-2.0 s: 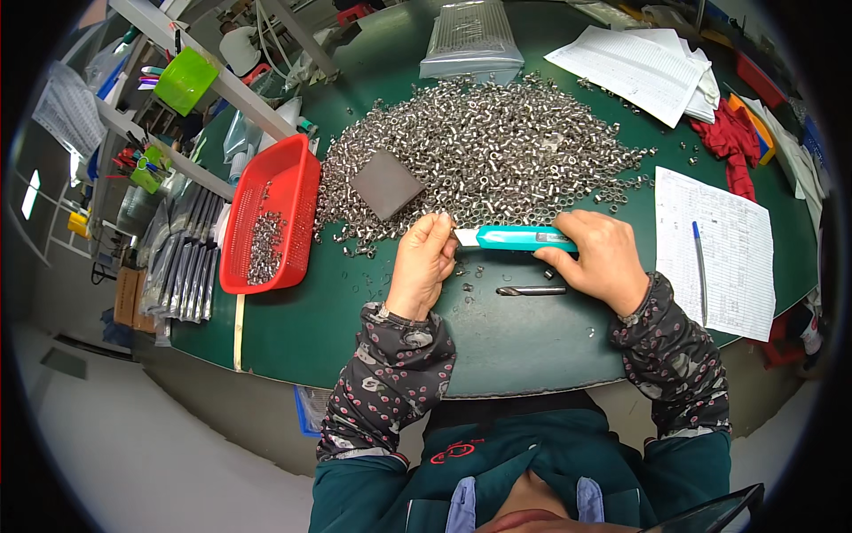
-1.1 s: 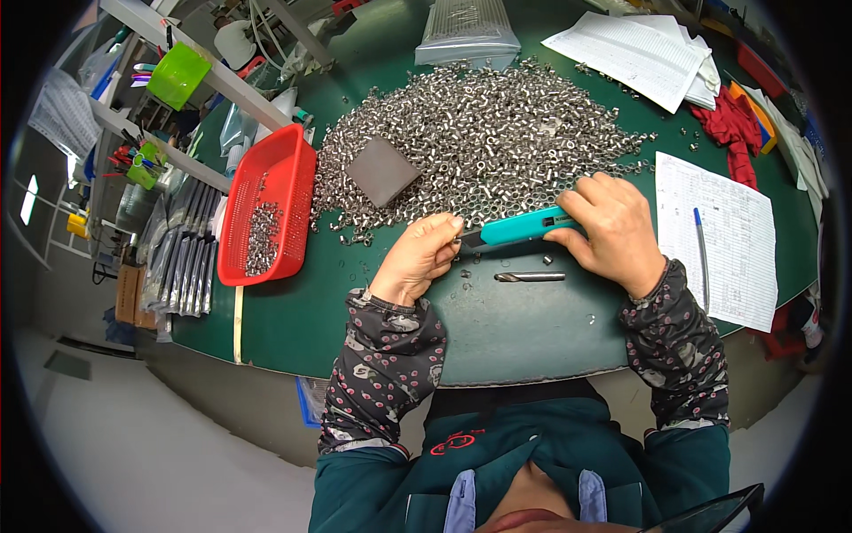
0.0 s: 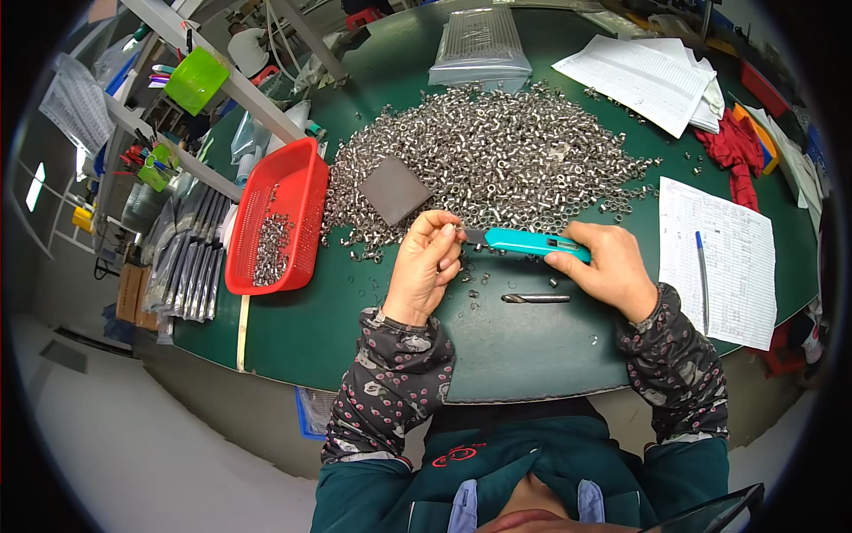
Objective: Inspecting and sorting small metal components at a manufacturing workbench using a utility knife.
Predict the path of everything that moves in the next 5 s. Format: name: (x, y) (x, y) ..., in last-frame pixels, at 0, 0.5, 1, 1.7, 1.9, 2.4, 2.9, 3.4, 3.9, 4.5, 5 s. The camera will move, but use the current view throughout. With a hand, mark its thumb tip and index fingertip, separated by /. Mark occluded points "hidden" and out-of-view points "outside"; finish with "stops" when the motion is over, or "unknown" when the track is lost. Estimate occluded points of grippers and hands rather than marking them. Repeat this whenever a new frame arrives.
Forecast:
teal utility knife: (528, 243) (526, 248) (528, 244) (535, 238) (539, 241) (539, 240) (531, 243) (542, 218) (546, 199) (545, 206) (534, 231)
small metal ring: (552, 281) (552, 281) (552, 281) (552, 281) (552, 281) (552, 281) (552, 281) (552, 281) (552, 281) (499, 236) (454, 227)
left hand: (447, 227)/(452, 221) (450, 230)/(456, 226) (452, 231)/(459, 228) (445, 224)/(460, 233) (439, 220)/(455, 230) (446, 224)/(461, 222) (449, 226)/(450, 231) (450, 230)/(452, 237) (532, 266)/(528, 263) (493, 236)/(498, 246) (444, 224)/(456, 223)
right hand: (550, 260)/(570, 247) (547, 264)/(565, 257) (549, 260)/(569, 245) (562, 253)/(582, 236) (568, 256)/(588, 238) (566, 254)/(585, 237) (553, 260)/(573, 249) (558, 243)/(581, 242) (565, 223)/(584, 221) (563, 231)/(583, 226) (553, 250)/(576, 242)

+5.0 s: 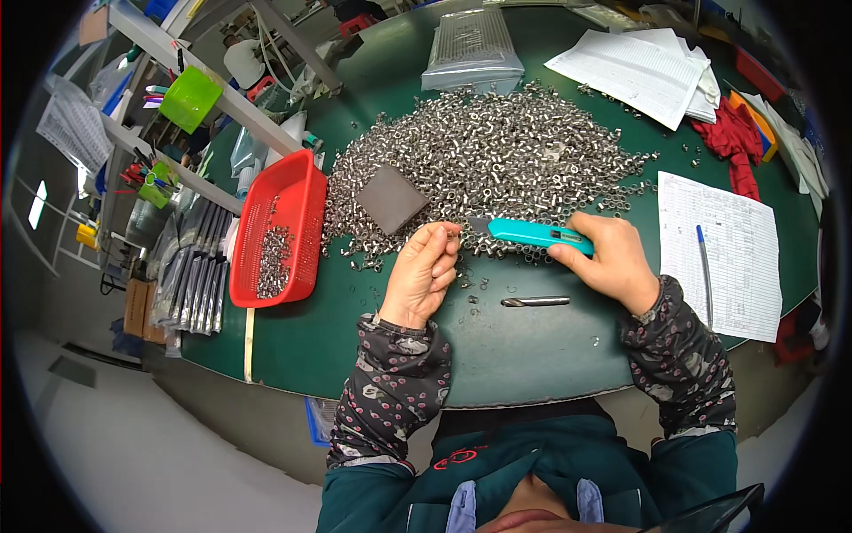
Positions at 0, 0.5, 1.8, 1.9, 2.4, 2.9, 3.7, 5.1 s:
teal utility knife: (532, 233) (525, 247) (524, 249) (524, 249) (525, 251) (525, 256) (534, 243) (523, 252)
small metal ring: (451, 233) (456, 236) (457, 237) (457, 238) (457, 240) (465, 255) (458, 239) (457, 237)
left hand: (442, 230)/(453, 229) (443, 231)/(454, 229) (448, 231)/(455, 238) (449, 231)/(455, 239) (451, 234)/(455, 247) (462, 250)/(460, 261) (453, 238)/(461, 243) (448, 237)/(452, 228)
right hand: (552, 252)/(576, 242) (546, 263)/(571, 254) (547, 264)/(570, 251) (547, 265)/(570, 251) (551, 264)/(574, 249) (560, 265)/(577, 244) (568, 256)/(583, 234) (541, 267)/(559, 257)

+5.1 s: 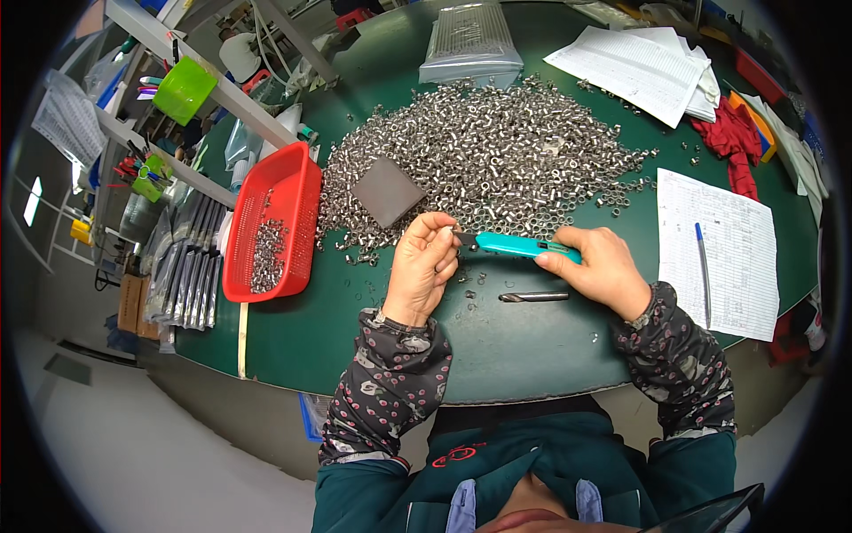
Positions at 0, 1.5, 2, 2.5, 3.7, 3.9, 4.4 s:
teal utility knife: (520, 247) (523, 241) (536, 238) (546, 258) (532, 242) (529, 243) (550, 198)
left hand: (445, 231)/(448, 222) (449, 237)/(459, 231) (438, 225)/(456, 231) (435, 222)/(453, 230) (448, 227)/(464, 223) (452, 230)/(468, 228) (447, 225)/(458, 235)
right hand: (539, 262)/(557, 253) (553, 257)/(574, 237) (561, 252)/(584, 236) (577, 265)/(589, 242) (555, 256)/(577, 244) (553, 257)/(575, 245) (567, 222)/(582, 218)

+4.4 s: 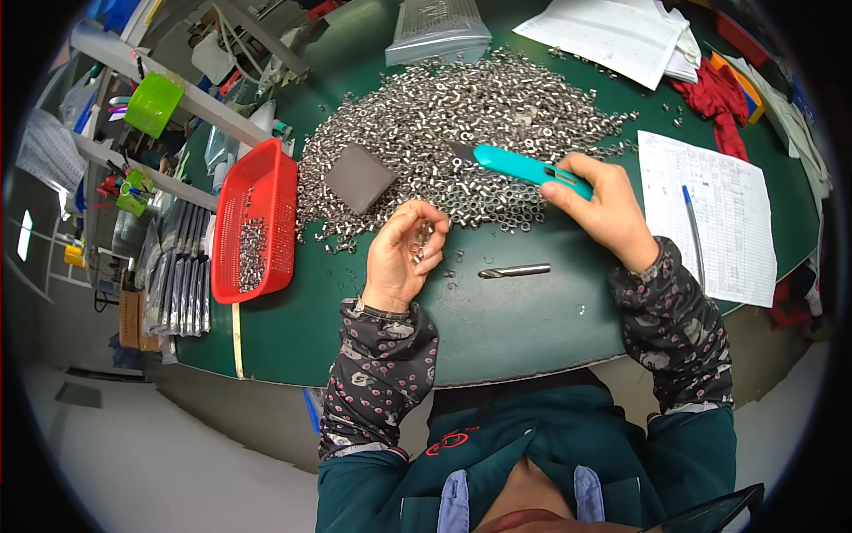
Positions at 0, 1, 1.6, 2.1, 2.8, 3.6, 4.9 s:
teal utility knife: (524, 168) (515, 159) (504, 206) (502, 219) stops
left hand: (420, 205)/(432, 214) (514, 234)/(509, 223) (411, 207)/(423, 204) (414, 207)/(425, 206) (416, 207)/(426, 207) (417, 207)/(429, 212) (426, 213)/(428, 230)
right hand: (543, 191)/(561, 187) (536, 188)/(550, 177) (526, 223)/(548, 211) (524, 234)/(545, 222) (520, 237)/(542, 225) (523, 235)/(545, 217) (531, 235)/(552, 214)

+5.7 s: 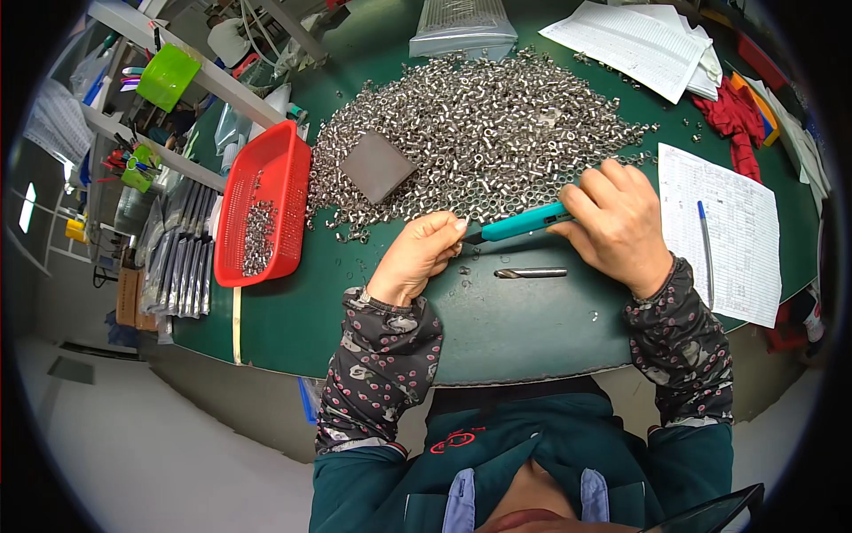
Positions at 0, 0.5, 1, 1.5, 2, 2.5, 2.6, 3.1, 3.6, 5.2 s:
teal utility knife: (523, 223) (524, 216) (517, 223) (517, 222) (519, 220) (519, 221) (519, 221) (527, 210) (542, 225) hidden
small metal ring: (463, 225) (441, 207) (444, 207) (445, 211) (448, 214) (447, 215) (447, 215) (440, 211) hidden (451, 211)
left hand: (461, 224)/(455, 239) (430, 202)/(440, 203) (436, 207)/(440, 198) (435, 208)/(442, 203) (438, 211)/(448, 208) (439, 210)/(449, 213) (439, 209)/(450, 213) (430, 201)/(446, 216) unknown
right hand: (563, 230)/(578, 209) (551, 233)/(573, 213) (537, 240)/(555, 231) (538, 239)/(558, 227) (543, 237)/(566, 219) (545, 237)/(568, 218) (545, 237)/(568, 218) (553, 230)/(576, 211) (574, 236)/(591, 213) unknown

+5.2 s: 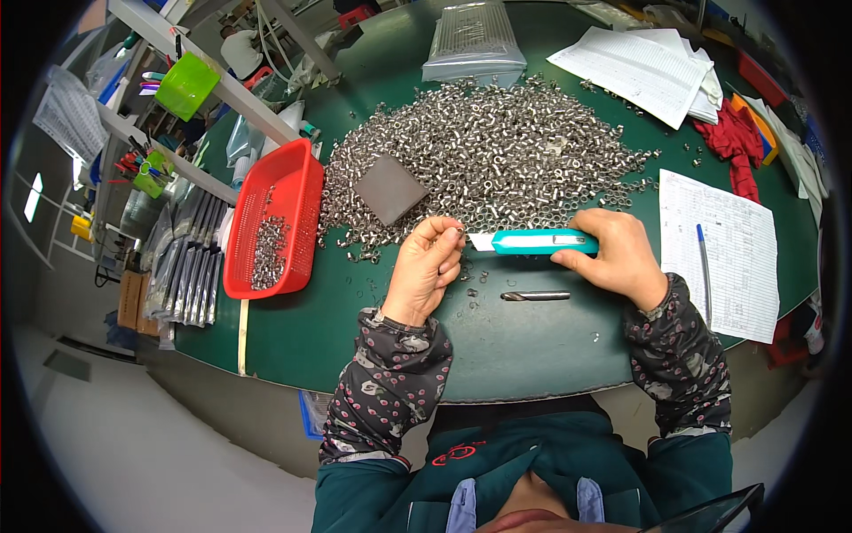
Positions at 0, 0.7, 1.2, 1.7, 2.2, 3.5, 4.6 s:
teal utility knife: hidden (532, 244) (531, 246) (527, 237) (527, 248) (530, 241) (557, 187)
left hand: (452, 231)/(456, 227) (455, 231)/(461, 227) (457, 233)/(458, 230) (451, 229)/(450, 233) (453, 230)/(452, 234) (436, 222)/(455, 238) (516, 252)/(512, 252)

